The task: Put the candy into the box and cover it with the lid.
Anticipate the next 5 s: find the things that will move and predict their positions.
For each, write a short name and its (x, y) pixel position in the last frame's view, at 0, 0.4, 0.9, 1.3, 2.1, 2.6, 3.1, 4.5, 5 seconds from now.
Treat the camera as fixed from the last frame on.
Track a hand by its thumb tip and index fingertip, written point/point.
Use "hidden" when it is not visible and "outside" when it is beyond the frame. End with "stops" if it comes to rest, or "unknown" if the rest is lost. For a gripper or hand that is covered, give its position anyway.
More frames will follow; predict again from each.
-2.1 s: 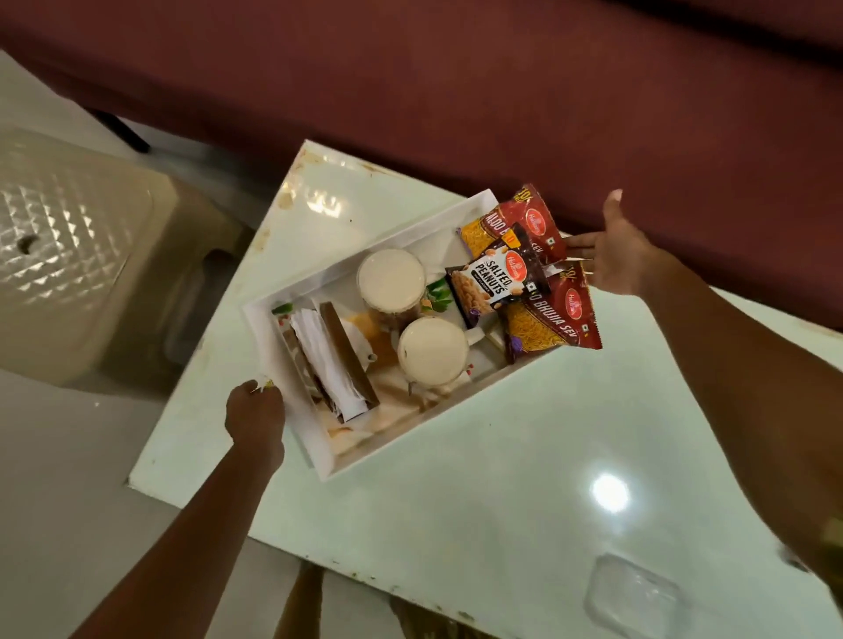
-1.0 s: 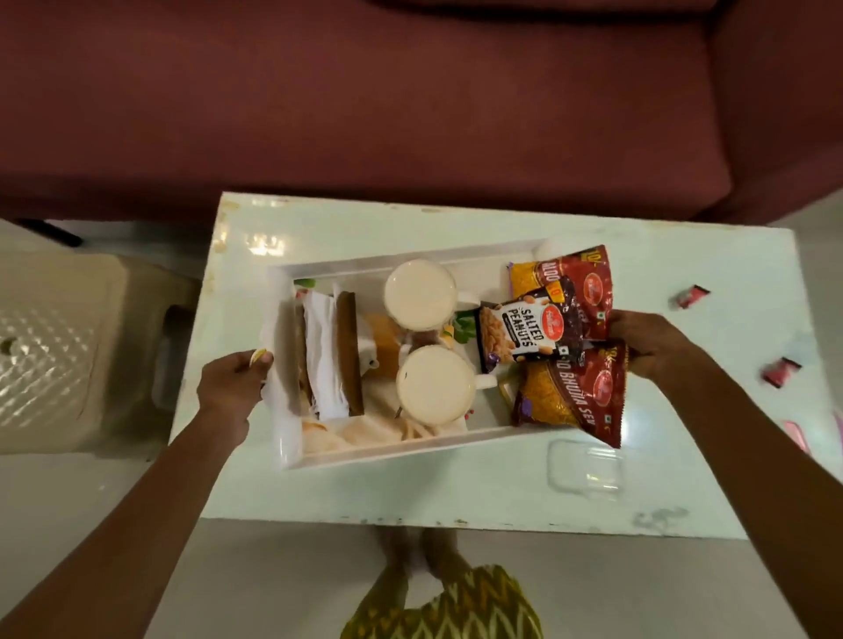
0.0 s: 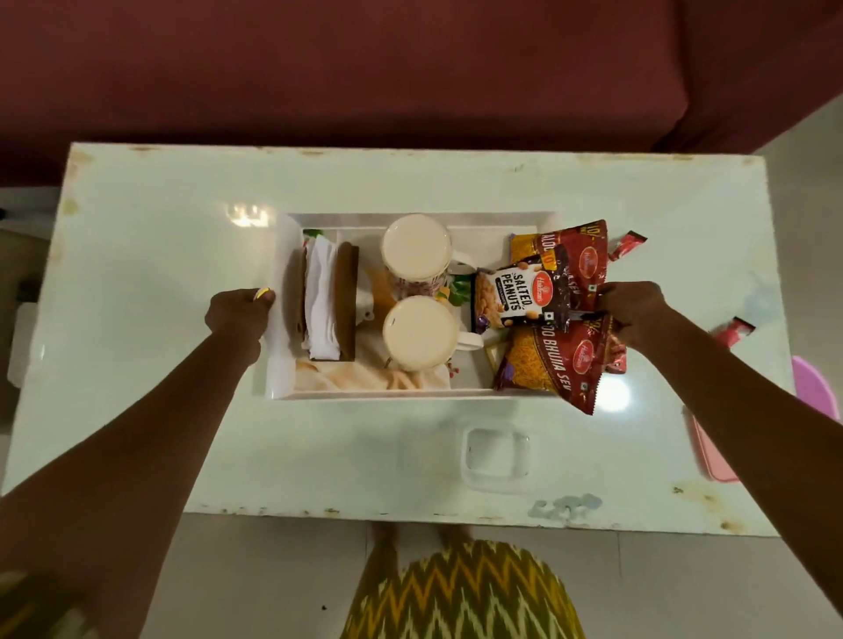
red wrapped candy: (627, 245) (627, 245) (627, 245) (627, 245) (627, 245) (627, 245) (627, 245) (600, 269) (665, 354)
left hand: (267, 287)/(261, 288) (284, 294)/(284, 296) (286, 299)/(283, 299) (287, 366)/(275, 340) (448, 440)/(449, 421) (471, 439)/(463, 439) (495, 450)/(480, 440) stops
right hand: (581, 305)/(578, 297) (576, 308)/(580, 305) (586, 304)/(589, 300) (635, 351)/(617, 332) (627, 387)/(643, 376) (615, 339)/(632, 339) (748, 349)/(750, 361) (632, 272)/(621, 255) (685, 359)/(675, 345)

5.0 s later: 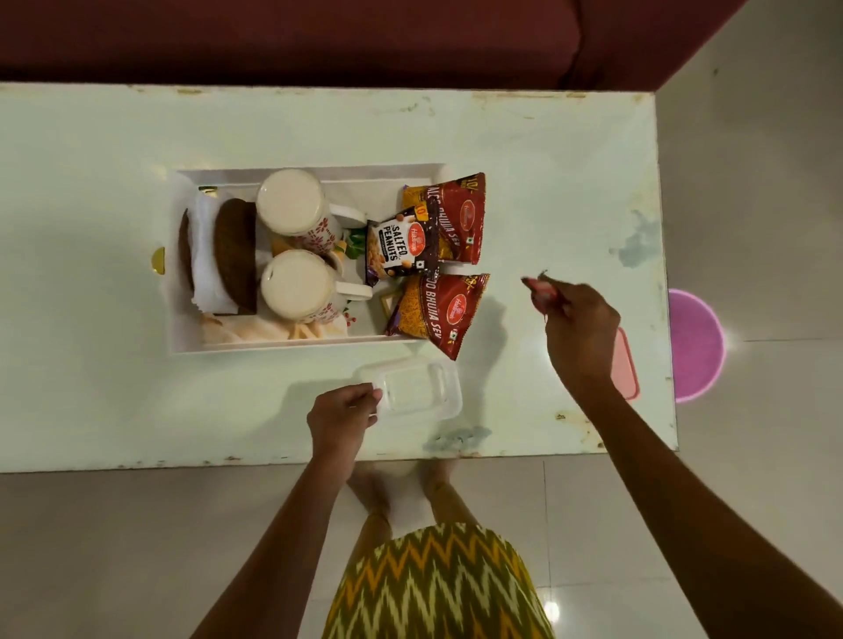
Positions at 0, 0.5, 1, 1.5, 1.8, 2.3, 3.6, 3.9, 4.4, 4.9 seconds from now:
red wrapped candy: (539, 287) (417, 395) (409, 390) (431, 390) (431, 390) (431, 390) hidden hidden hidden hidden
clear plastic box: (414, 391) (409, 395) (402, 399) (406, 396) (405, 396) (410, 395) (402, 423) (405, 421) stops
pink plastic lid: (623, 365) (623, 365) (623, 365) (623, 365) (601, 356) (594, 360) (397, 425) (401, 423) stops
left hand: (378, 388)/(372, 383) (381, 402)/(380, 402) (373, 407)/(374, 407) (373, 409)/(373, 409) (373, 408)/(369, 403) (373, 407)/(369, 401) (369, 434)/(362, 430) (381, 442)/(368, 447) (381, 436)/(365, 441) (371, 393)/(363, 397)
right hand: (548, 290)/(543, 277) (436, 411)/(421, 380) (415, 394)/(420, 376) (548, 385)/(567, 368) (567, 378)/(632, 352) (580, 375)/(625, 354) (419, 444)/(426, 412) (440, 438)/(446, 428) (439, 429)/(446, 427) (426, 377)/(429, 377)

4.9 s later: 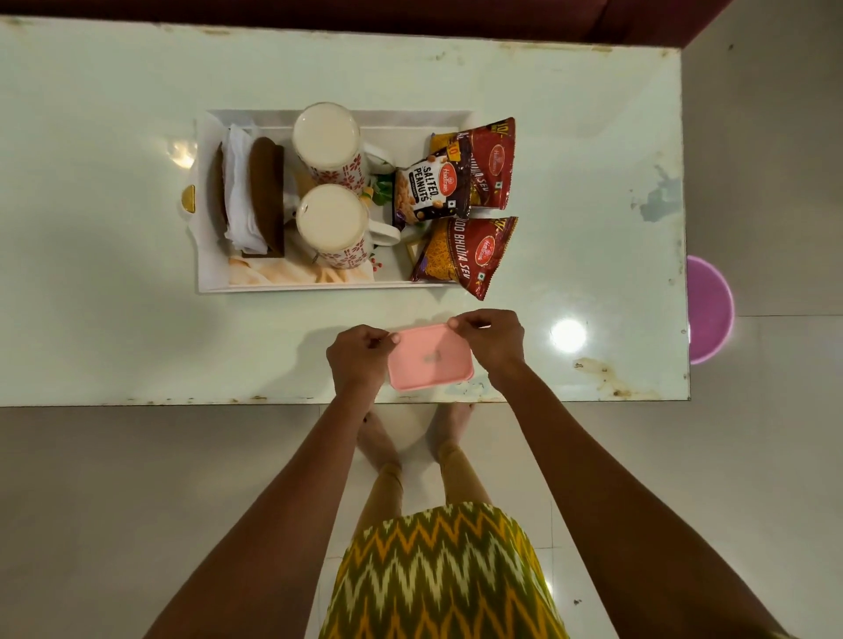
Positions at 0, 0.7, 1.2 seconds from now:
clear plastic box: (429, 361) (429, 363) (485, 326)
pink plastic lid: (429, 356) (429, 358) (489, 319)
left hand: (398, 333)/(389, 339) (396, 355)/(386, 363) (420, 300)/(419, 323)
right hand: (453, 319)/(455, 320) (459, 352)/(469, 347) (525, 334)/(530, 329)

